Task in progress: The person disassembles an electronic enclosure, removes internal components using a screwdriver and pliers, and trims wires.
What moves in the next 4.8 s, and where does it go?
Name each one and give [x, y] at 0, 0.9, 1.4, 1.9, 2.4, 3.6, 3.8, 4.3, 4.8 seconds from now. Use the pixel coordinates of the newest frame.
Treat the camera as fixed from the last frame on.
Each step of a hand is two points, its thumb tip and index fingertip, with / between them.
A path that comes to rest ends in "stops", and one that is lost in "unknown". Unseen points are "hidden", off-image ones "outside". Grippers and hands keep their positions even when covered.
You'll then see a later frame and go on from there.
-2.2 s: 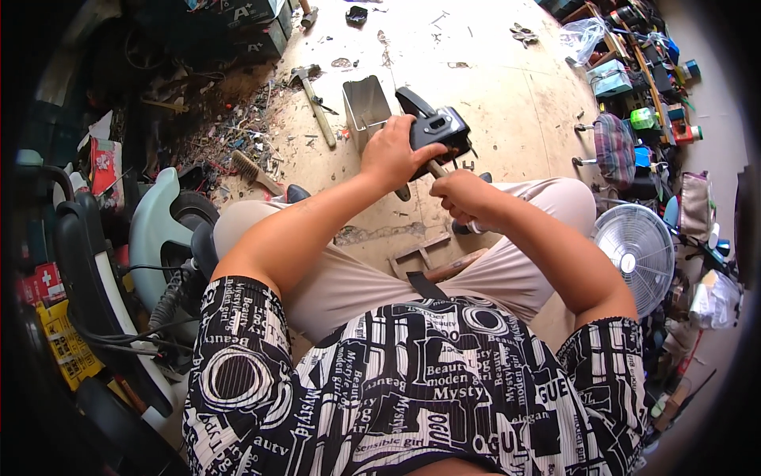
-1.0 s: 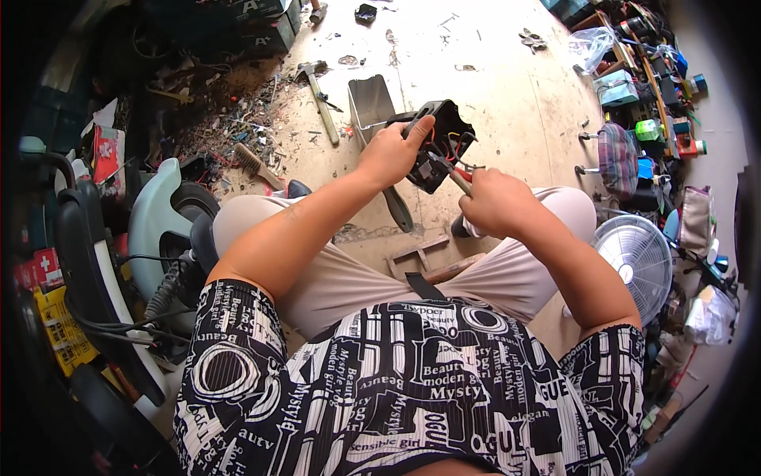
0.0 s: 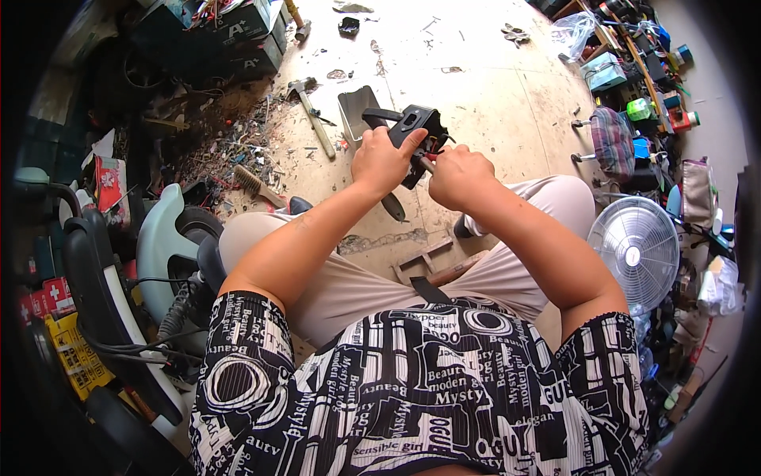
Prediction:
black plastic enclosure: [417, 139] [430, 124] [379, 96] [405, 128] [408, 153] [415, 136] [418, 134] [411, 141] [413, 148]
red-handled cutting pliers: [430, 164] [438, 183] [488, 121] [480, 100] [408, 125] [469, 89] [481, 86] [463, 108] [429, 119]
bundle of colored wires: [442, 139] [447, 131] [378, 80] [402, 110] hidden [420, 129] [430, 120] [408, 128] [405, 130]
left hand: [423, 132]/[383, 137] [406, 126]/[417, 131] [358, 93]/[387, 101] [387, 137]/[396, 148] [391, 147]/[394, 152] [395, 140]/[401, 147] [396, 141]/[401, 150] [395, 145]/[393, 158] [398, 160]/[391, 166]
right hand: [445, 182]/[453, 164] [444, 203]/[440, 202] [473, 145]/[454, 130] [455, 112]/[453, 100] [412, 128]/[411, 121] [444, 109]/[448, 101] [451, 99]/[455, 99] [456, 122]/[459, 118] [436, 127]/[444, 127]

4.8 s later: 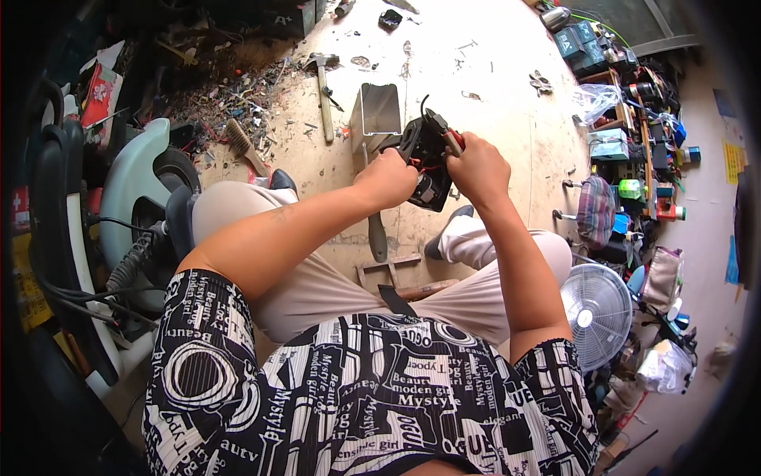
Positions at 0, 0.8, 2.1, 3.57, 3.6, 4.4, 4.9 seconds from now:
black plastic enclosure: [426, 163] [435, 173] [438, 170] [414, 137] [414, 136] [443, 144] [421, 147]
red-handled cutting pliers: [452, 142] [458, 157] [477, 180] [514, 209] [527, 204] [441, 161] [558, 138]
bundle of colored wires: [424, 143] [443, 165] [448, 166] [401, 141] [401, 140] [436, 141] [538, 115]
left hand: [408, 169]/[397, 173] [414, 177]/[403, 173] [408, 173]/[399, 163] [406, 162]/[402, 171] [405, 161]/[401, 170] [423, 168]/[408, 160] [402, 153]/[396, 154]
right hand: [456, 151]/[463, 153] [457, 165]/[464, 163] [477, 191]/[488, 191] [489, 237]/[479, 238] [508, 232]/[494, 230] [434, 170]/[438, 157] [534, 136]/[536, 127]

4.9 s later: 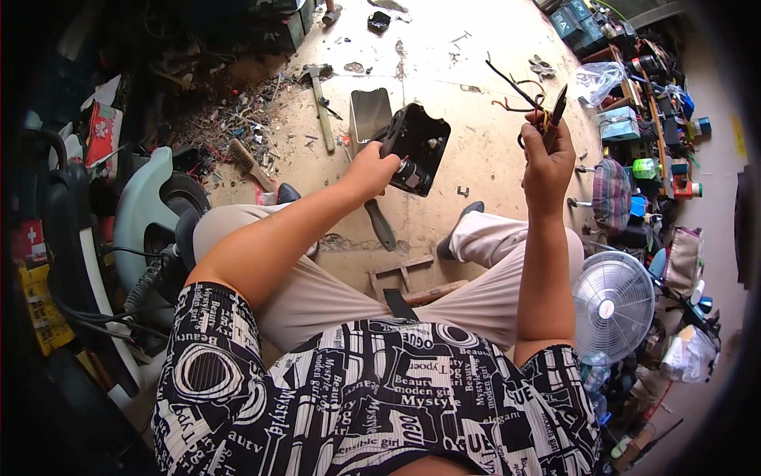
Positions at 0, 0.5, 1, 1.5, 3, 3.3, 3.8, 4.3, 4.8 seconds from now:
black plastic enclosure: [415, 149] [396, 91] [420, 90] [429, 86] [426, 113] [400, 90] [410, 91] [389, 80] [415, 91]
red-handled cutting pliers: [553, 124] [498, 113] [482, 115] [478, 118] [451, 118] [475, 135] [465, 132] [446, 139] [435, 154]
bundle of colored wires: [530, 101] [436, 125] stops
left hand: [395, 158]/[390, 158] [379, 109]/[393, 125] [401, 105]/[417, 124] [417, 85]/[421, 111] [419, 101]/[403, 122] [384, 91]/[399, 110] [384, 86]/[410, 107] [392, 88]/[369, 84] [417, 109]/[383, 79]
right hand: [526, 125]/[528, 115] [482, 121]/[479, 119] [464, 120]/[460, 117] [469, 123]/[471, 122] [444, 130]/[452, 121] [473, 118]/[458, 120] [456, 130]/[445, 124] [447, 153]/[449, 136] [434, 163]/[441, 153]

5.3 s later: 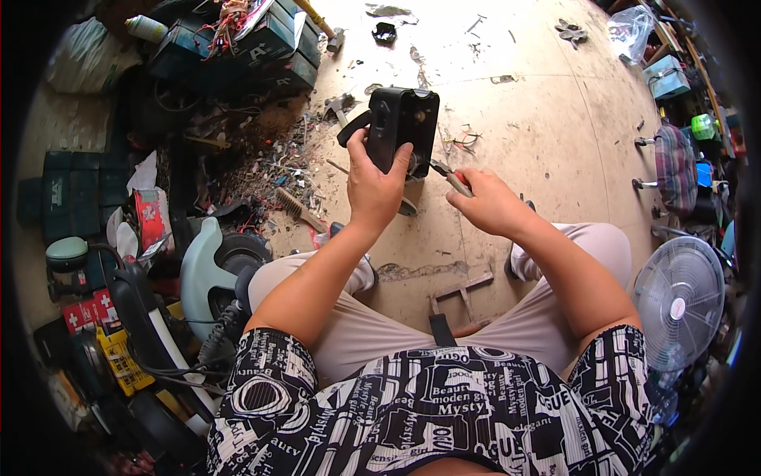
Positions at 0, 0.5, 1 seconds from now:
black plastic enclosure: [402, 131] [416, 143] [408, 147]
left hand: [409, 147]/[368, 130] [430, 168]/[384, 142] [419, 157]/[379, 149]
right hand: [453, 193]/[463, 186] [453, 195]/[462, 183] [454, 198]/[462, 202]

